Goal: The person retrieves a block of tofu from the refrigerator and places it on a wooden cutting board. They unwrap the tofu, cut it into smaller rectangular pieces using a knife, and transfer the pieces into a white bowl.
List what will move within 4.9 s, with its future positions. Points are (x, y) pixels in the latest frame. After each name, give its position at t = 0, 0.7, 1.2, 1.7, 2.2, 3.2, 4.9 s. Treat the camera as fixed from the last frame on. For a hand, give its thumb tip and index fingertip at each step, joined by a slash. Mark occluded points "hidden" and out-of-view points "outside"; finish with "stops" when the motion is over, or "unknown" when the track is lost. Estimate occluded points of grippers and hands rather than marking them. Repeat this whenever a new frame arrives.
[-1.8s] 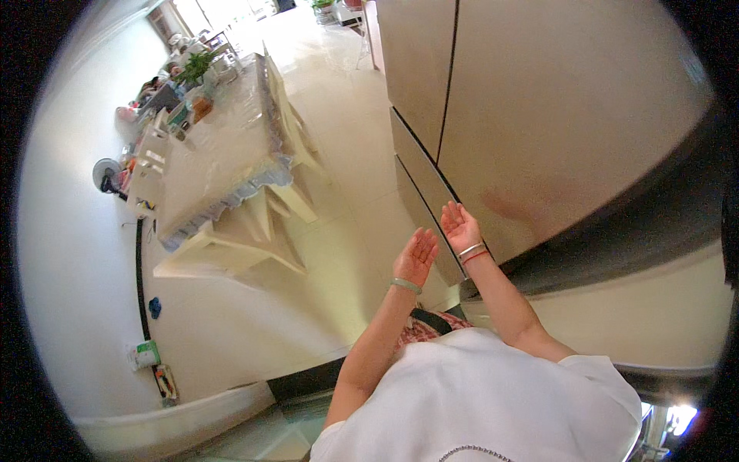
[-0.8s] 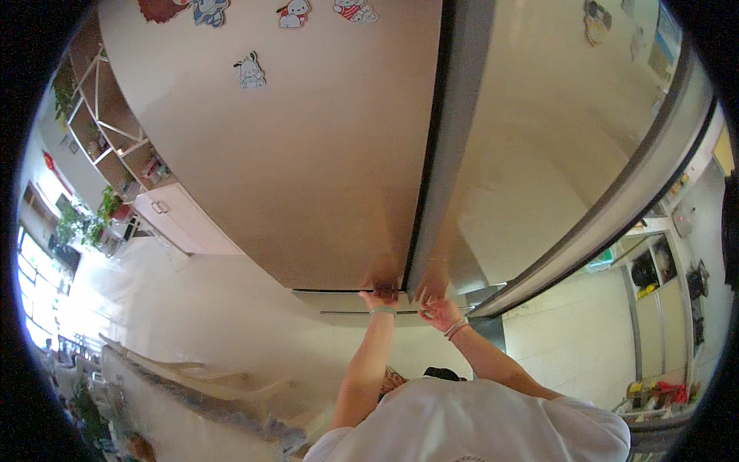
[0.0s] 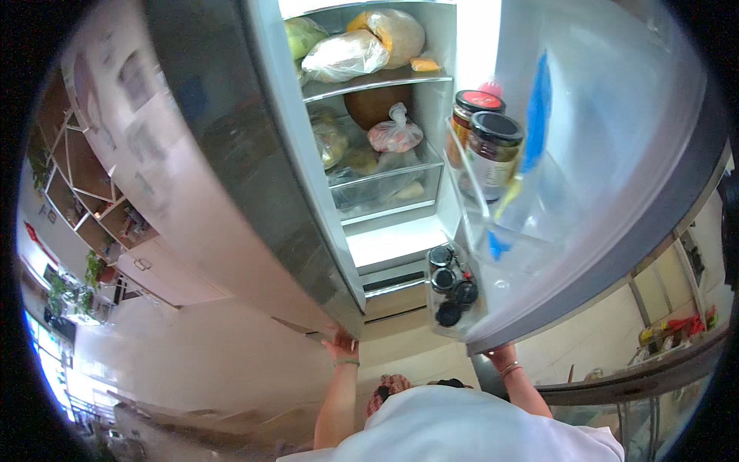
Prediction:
left refrigerator door: (219, 173) (121, 258) (110, 174) stops
right refrigerator door: (577, 196) (582, 195) (522, 151) stops
clear bag of onions: (327, 141) (327, 141) (327, 141) (311, 149) (317, 153) (311, 129) (311, 129)
left hand: (318, 338)/(336, 326) (279, 404)/(288, 397) (301, 409)/(313, 406) (333, 365)/(345, 360) (305, 190)/(308, 180) (282, 108)/(260, 90) (275, 100)/(236, 81)
right hand: (502, 326)/(492, 324) (528, 329)/(520, 326) (368, 258)/(365, 262) (321, 174)/(318, 143) (345, 159)/(326, 143) (306, 66)/(293, 56) (292, 68)/(287, 60)

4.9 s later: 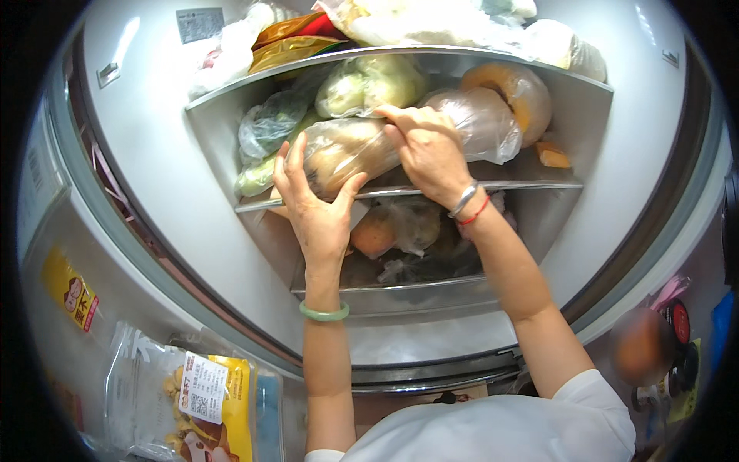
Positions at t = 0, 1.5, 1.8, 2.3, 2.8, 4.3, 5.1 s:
left refrigerator door: (98, 323) (98, 323) (98, 323) (98, 323) (98, 323) (198, 405) (288, 279)
right refrigerator door: (664, 323) (664, 323) (664, 323) (664, 323) (664, 323) (654, 321) (652, 367)
white tofu block: (566, 50) (557, 43) (593, 61) (573, 55) (503, 246) outside outside
clear plastic tofu bag: (566, 50) (557, 43) (593, 61) (576, 55) (503, 248) outside outside
left hand: (361, 175)/(303, 134) (383, 179)/(363, 150) (436, 201)/(429, 174) (483, 165)/(488, 145) (491, 213)/(512, 207) outside/(504, 445) outside
right hand: (392, 129)/(385, 114) (544, 38)/(554, 22) (535, 30)/(544, 23) (621, 56)/(613, 55) (528, 289)/(532, 273) (562, 433)/(555, 428) (552, 445)/(546, 443)

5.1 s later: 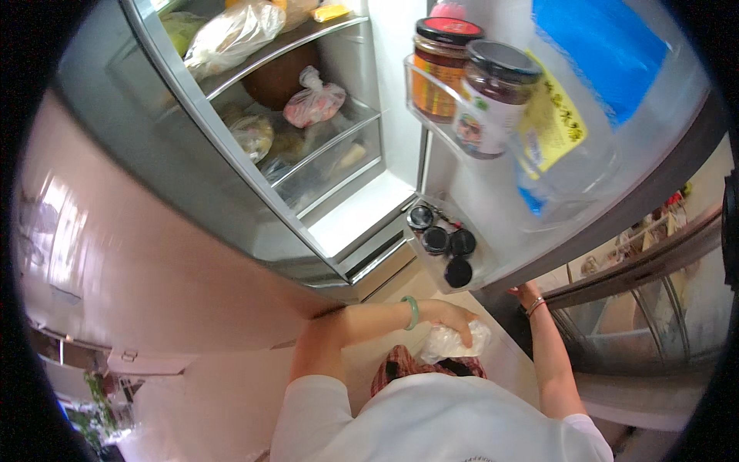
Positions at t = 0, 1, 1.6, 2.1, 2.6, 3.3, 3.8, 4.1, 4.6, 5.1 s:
right refrigerator door: (560, 150) (291, 74) (291, 74) hidden hidden hidden hidden hidden hidden hidden
white tofu block: (456, 341) (434, 309) (529, 242) (541, 172) (540, 112) (520, 83) (500, 72) stops
clear plastic tofu bag: (453, 342) (432, 311) (528, 242) (540, 171) (540, 113) (520, 83) (500, 72) stops
left hand: (468, 347)/(480, 336) (447, 304)/(448, 291) (528, 223)/(522, 224) (535, 159)/(532, 164) (536, 106)/(528, 111) (513, 76)/(506, 80) (503, 77)/(493, 66) (502, 77)/(499, 75) stops
right hand: (515, 266)/(509, 268) (452, 262)/(444, 262) (536, 221)/(531, 218) (551, 164)/(549, 161) (552, 115)/(550, 113) (530, 87)/(529, 85) (510, 81)/(507, 80) (508, 76)/(504, 71) stops

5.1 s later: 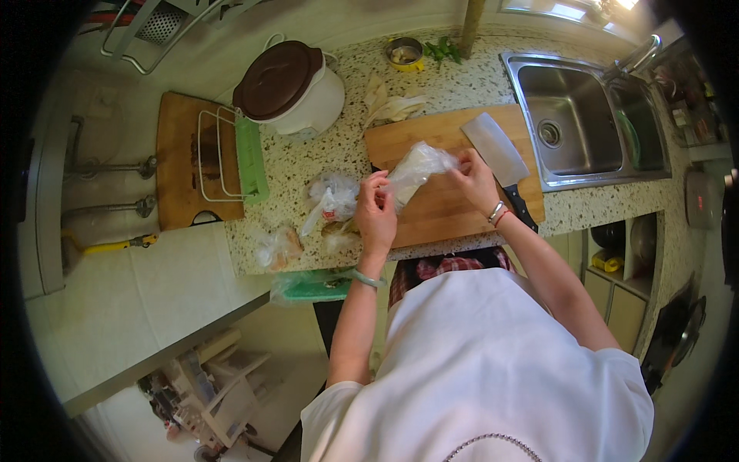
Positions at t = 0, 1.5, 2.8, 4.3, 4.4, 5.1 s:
white tofu block: (412, 173) (407, 176) (415, 171) (424, 177) (423, 178) (469, 170)
clear plastic tofu bag: (418, 171) (422, 184) (434, 177) (417, 172) (416, 171) (401, 180)
left hand: (397, 190)/(389, 181) (374, 201)/(376, 194) (409, 183)/(396, 165) (403, 153)/(395, 152) (398, 151)/(391, 153) (365, 149)/(358, 142)
right hand: (451, 167)/(458, 159) (436, 182)/(440, 157) (428, 177)/(423, 175) (432, 175)/(429, 171) (432, 178)/(427, 173) (484, 169)/(465, 161)

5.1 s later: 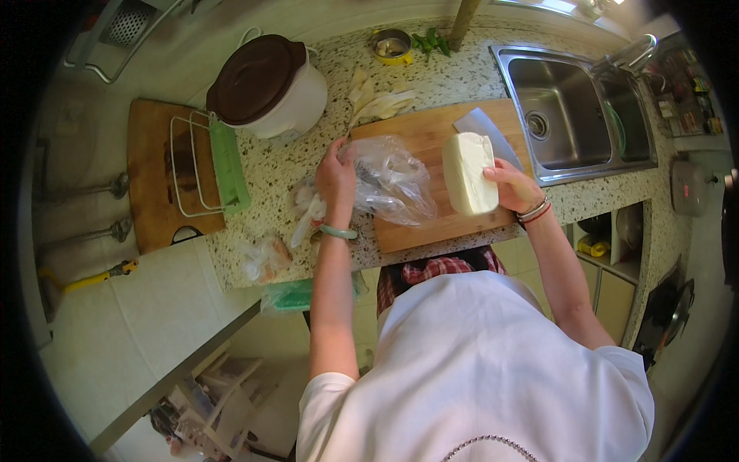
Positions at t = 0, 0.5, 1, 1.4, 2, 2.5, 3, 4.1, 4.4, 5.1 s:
white tofu block: (470, 173) (450, 159) (455, 163) (453, 161) (453, 160) (454, 160) (456, 160) (459, 160) (464, 152) (464, 152)
clear plastic tofu bag: (389, 179) (365, 171) stops
black-handled cleaver: (491, 139) (491, 139) (491, 139) (494, 150) (506, 151) (477, 178) (475, 180) (467, 180) (468, 179) (501, 137)
cut white tofu piece: hidden hidden hidden hidden hidden hidden hidden hidden (444, 178) (423, 195)
left hand: (352, 149)/(343, 142) (356, 166)/(345, 153) (453, 193)/(422, 158) (460, 186)/(424, 154) (448, 172)/(424, 160) (445, 170)/(425, 162) (445, 171)/(426, 162) (448, 178)/(427, 170) (458, 186)/(433, 161) (423, 204)/(418, 176)
right hand: (484, 171)/(461, 161) (455, 160)/(455, 154) (478, 181)/(481, 170) (498, 190)/(509, 161) (516, 185)/(520, 166) (502, 208)/(499, 196) (502, 208)/(500, 201) (492, 207)/(493, 204) (491, 207)/(491, 205) (508, 174)/(521, 149)

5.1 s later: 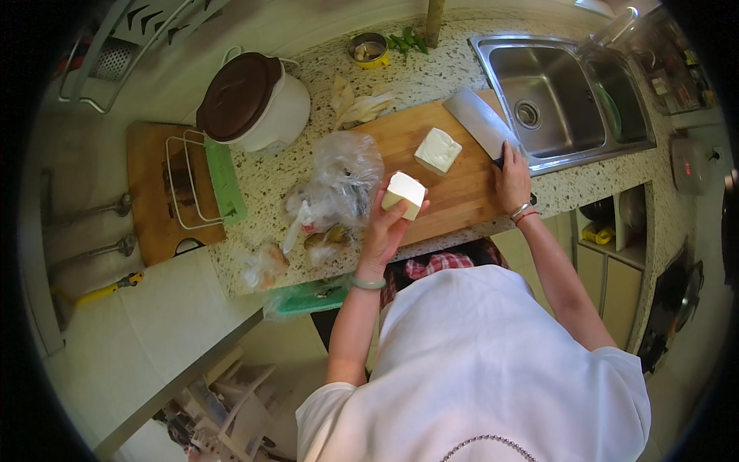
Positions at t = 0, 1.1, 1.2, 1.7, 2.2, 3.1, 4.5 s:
clear plastic tofu bag: (348, 173) (343, 161) (352, 160) (388, 169) (380, 180) (383, 194) (397, 154)
cut white tofu piece: (404, 194) (347, 199) (354, 190) (379, 171) (371, 185) (381, 209) (396, 198)
left hand: (404, 203)/(399, 175) (357, 194)/(333, 183) (365, 187)/(341, 173) (379, 185)/(366, 158) (344, 187)/(316, 169) (378, 171)/(373, 147) (378, 174)/(379, 158)
right hand: (497, 166)/(508, 140) (368, 173)/(356, 156) (383, 165)/(378, 155) (443, 161)/(436, 159) (429, 153)/(427, 152) (387, 175)/(394, 161) (393, 183)/(390, 170)

